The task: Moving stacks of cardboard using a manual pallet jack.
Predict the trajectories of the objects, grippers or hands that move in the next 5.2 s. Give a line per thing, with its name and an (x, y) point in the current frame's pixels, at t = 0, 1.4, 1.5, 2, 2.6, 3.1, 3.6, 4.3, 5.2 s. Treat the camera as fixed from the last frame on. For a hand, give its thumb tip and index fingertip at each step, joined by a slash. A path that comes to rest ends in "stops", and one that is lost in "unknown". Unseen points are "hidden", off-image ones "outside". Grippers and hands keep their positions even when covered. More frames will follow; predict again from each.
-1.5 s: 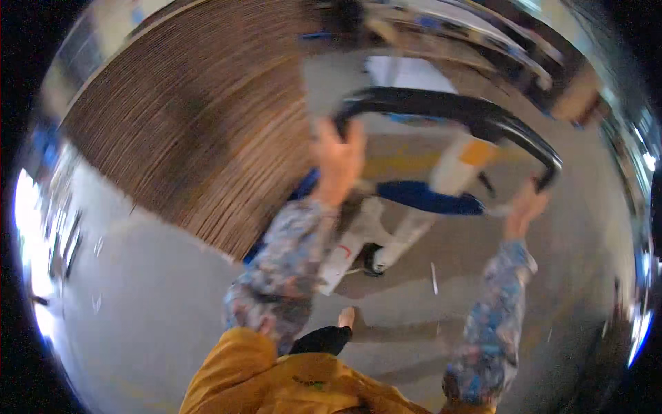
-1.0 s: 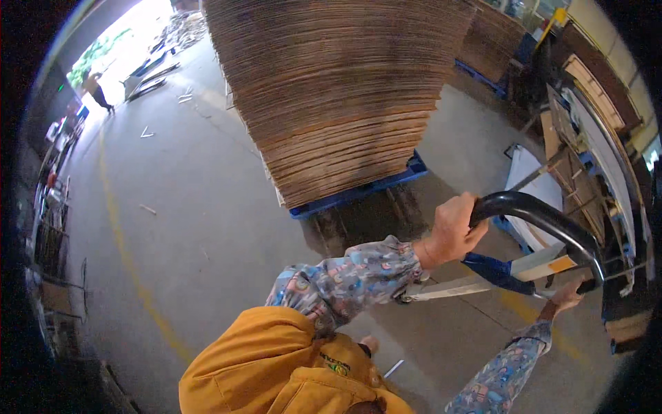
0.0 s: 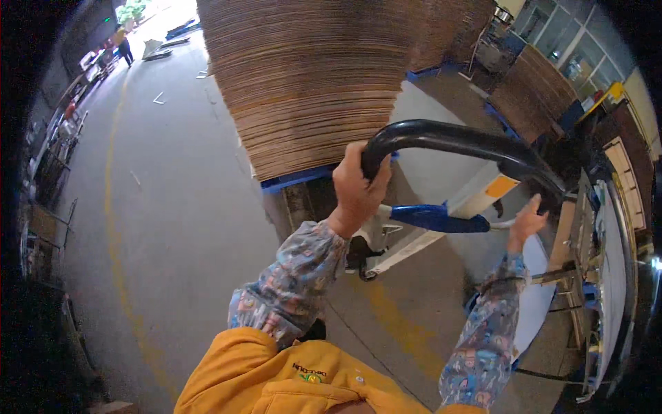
manual pallet jack: (437, 219) (467, 275) (473, 276) (485, 292) (462, 280) (443, 260) (457, 236) (425, 287) (446, 257)
tall stack of cardboard sheets: (305, 78) (468, 170) (481, 168) (535, 204) (517, 225) (491, 204) (508, 190) (462, 181) (472, 139)
blue plastic pallet: (310, 175) (436, 260) (442, 263) (475, 285) (489, 271) (466, 253) (483, 231) (456, 284) (427, 245)
left hand: (386, 157)/(372, 149) (398, 254)/(388, 252) (410, 260)/(398, 259) (428, 279)/(416, 278) (379, 248)/(364, 249) (365, 208)/(349, 211) (377, 173)/(361, 175) (346, 206)/(327, 204) (370, 210)/(351, 211)
right hand: (539, 198)/(540, 209) (541, 218)/(546, 213) (542, 215)/(547, 211) (553, 230)/(554, 227) (542, 230)/(545, 226) (522, 225)/(531, 220) (534, 206)/(539, 203) (521, 270)/(525, 272) (536, 210)/(538, 211)

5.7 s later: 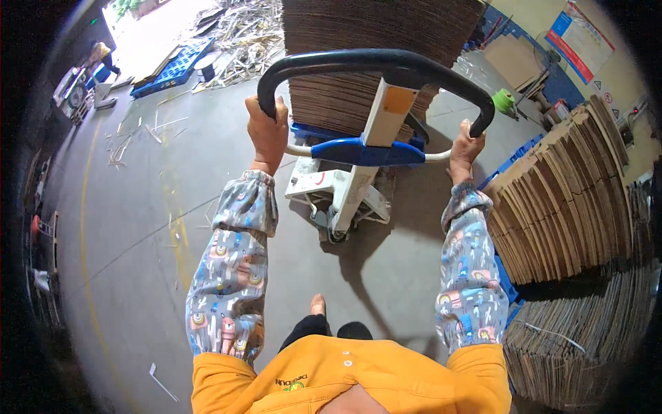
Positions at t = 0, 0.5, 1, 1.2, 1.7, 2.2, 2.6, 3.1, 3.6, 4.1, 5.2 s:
manual pallet jack: (368, 154) (399, 139) (438, 97) (426, 82) (394, 56) (435, 41) (432, 34) (438, 32) (471, 74) (467, 90) (453, 54)
tall stack of cardboard sheets: (367, 36) (414, 61) (469, 26) (461, 25) outside (454, 3) (450, 2) (457, 2) (483, 11) (481, 18) (478, 16)
blue plastic pallet: (341, 136) (407, 134) (435, 107) (429, 99) (409, 80) (438, 60) (435, 53) (442, 51) (464, 60) (463, 64) (478, 82)
left hand: (282, 100)/(266, 100) (314, 73)/(298, 70) (357, 39)/(347, 38) (350, 28)/(342, 28) (325, 11)/(316, 12) outside outside outside (392, 40)/(383, 34) (394, 59)/(395, 70) (388, 3)/(385, 11)
right hand: (464, 121)/(468, 123) (483, 118)/(483, 123) (494, 82)/(498, 87) (486, 72)/(489, 77) (464, 51)/(469, 57) (481, 40)/(486, 46) (476, 33)/(480, 39) (475, 31)/(479, 36) (491, 74)/(493, 81) (500, 100)/(504, 105) (489, 49)/(490, 53)

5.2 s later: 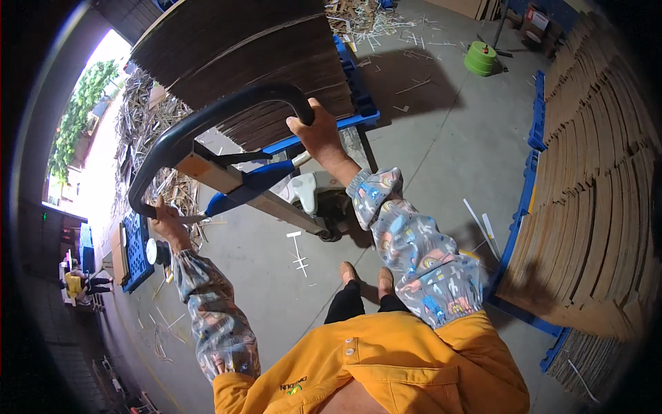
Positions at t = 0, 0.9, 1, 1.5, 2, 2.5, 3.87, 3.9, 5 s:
manual pallet jack: (248, 188) (278, 216) (281, 215) (289, 187) (288, 207) (321, 263) (350, 333) (354, 336) (481, 379)
tall stack of cardboard sheets: (253, 60) (239, 94) (241, 91) hidden hidden hidden hidden hidden hidden
blue plastic pallet: (346, 121) (295, 185) (297, 177) (367, 165) stops
left hand: (159, 196)/(164, 211) (187, 208)/(196, 217) (194, 202)/(200, 215) (201, 167)/(206, 178) (225, 236)/(223, 232) (314, 332)/(306, 318) (319, 370)/(317, 368) (320, 370)/(317, 369) (505, 371)/(490, 379)
right hand: (292, 118)/(304, 114) (283, 143)/(284, 175) (263, 115)/(286, 161) (279, 122)/(282, 110) (347, 235)/(338, 205) (359, 310)/(357, 306) (382, 370)/(395, 365) (386, 371)/(398, 366) (387, 407)/(383, 406)

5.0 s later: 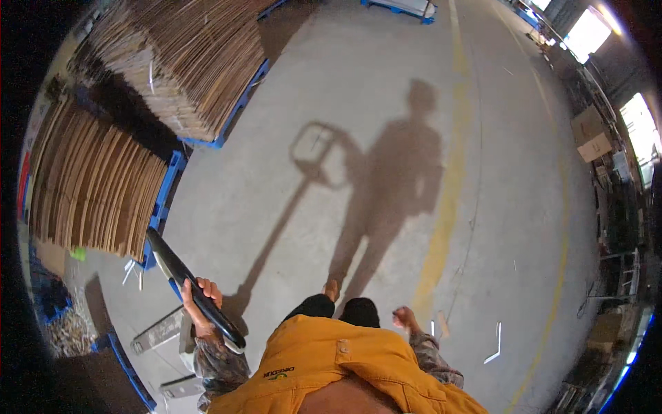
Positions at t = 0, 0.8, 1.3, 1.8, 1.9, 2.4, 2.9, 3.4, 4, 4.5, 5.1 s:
manual pallet jack: (186, 310) (232, 209) (270, 147) (295, 101) (302, 92) (339, 67) (357, 35) (376, 14) (450, 22) (485, 32) (497, 29)
left hand: (185, 280)/(202, 288) (241, 173)/(251, 187) (281, 114)/(288, 124) (300, 73)/(306, 84) (305, 68)/(311, 78) (342, 44)/(343, 54) (357, 21)/(355, 31) (378, 11)/(380, 22) (457, 22)/(457, 32) (517, 52)/(522, 60) (518, 46)/(519, 46)
right hand: (394, 310)/(395, 313) (434, 213)/(433, 216) (438, 235)/(433, 240) (460, 189)/(456, 195) (464, 158)/(463, 162) (477, 160)/(478, 162) (492, 131)/(492, 134) (450, 55)/(450, 57) (438, 31)/(424, 27) (473, 23)/(467, 19) (475, 7)/(468, 2)

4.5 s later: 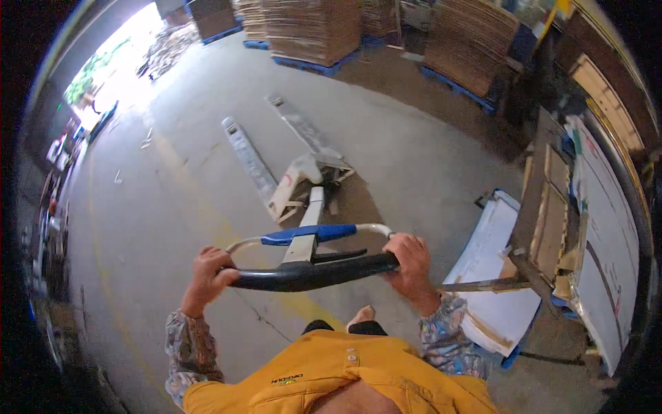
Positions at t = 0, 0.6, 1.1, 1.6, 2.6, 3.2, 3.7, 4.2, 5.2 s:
manual pallet jack: (308, 235) (294, 261) (282, 322) (296, 335) (235, 324) (200, 292) (180, 250) (172, 236) (247, 132)
left hand: (243, 281)/(228, 274) (204, 197)/(200, 190) (184, 262)/(183, 260) (239, 410)/(226, 408) (245, 390)/(225, 393) (160, 361)/(152, 361) (108, 307)/(114, 312) (96, 274)/(100, 279) (165, 119)/(168, 126)
right hand: (375, 262)/(386, 248) (392, 249)/(410, 230) (403, 318)/(425, 289) (385, 238)/(399, 225) (198, 157)/(208, 149) (182, 161)/(191, 149) (175, 159)/(183, 143) (182, 157)/(189, 142) (296, 89)/(305, 83)

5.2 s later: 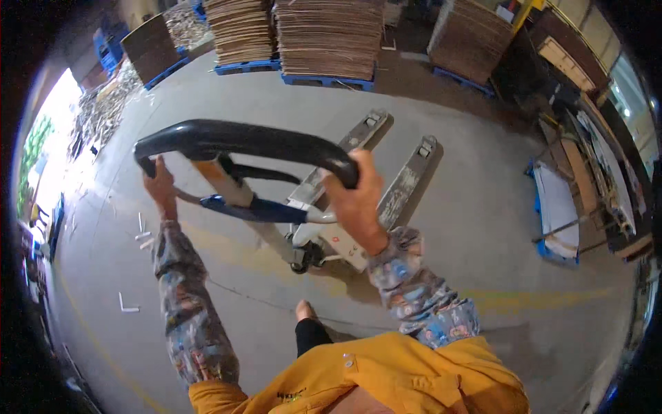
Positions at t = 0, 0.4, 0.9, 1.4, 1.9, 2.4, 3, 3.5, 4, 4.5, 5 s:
manual pallet jack: (253, 210) (302, 172) (318, 155) (353, 157) (379, 163) (377, 196) (355, 187) (492, 155) (499, 122) (457, 96) (454, 95)
left hand: (158, 157)/(162, 165) (225, 108)/(224, 113) (229, 88)/(227, 95) (265, 84)/(260, 84) (288, 76)/(283, 80) (276, 82)/(272, 78) (262, 80)/(262, 82) (425, 50)/(415, 48) (463, 66)/(447, 65) (427, 61)/(414, 58) (428, 65)/(417, 61)
right hand: (326, 177)/(341, 167) (396, 143)/(406, 146) (407, 126)/(417, 130) (444, 141)/(451, 141) (474, 148)/(480, 152) (448, 197)/(468, 192) (440, 205)/(464, 197) (571, 169)/(574, 168) (544, 99)/(545, 95) (487, 56)/(495, 58) (492, 62)/(491, 65)

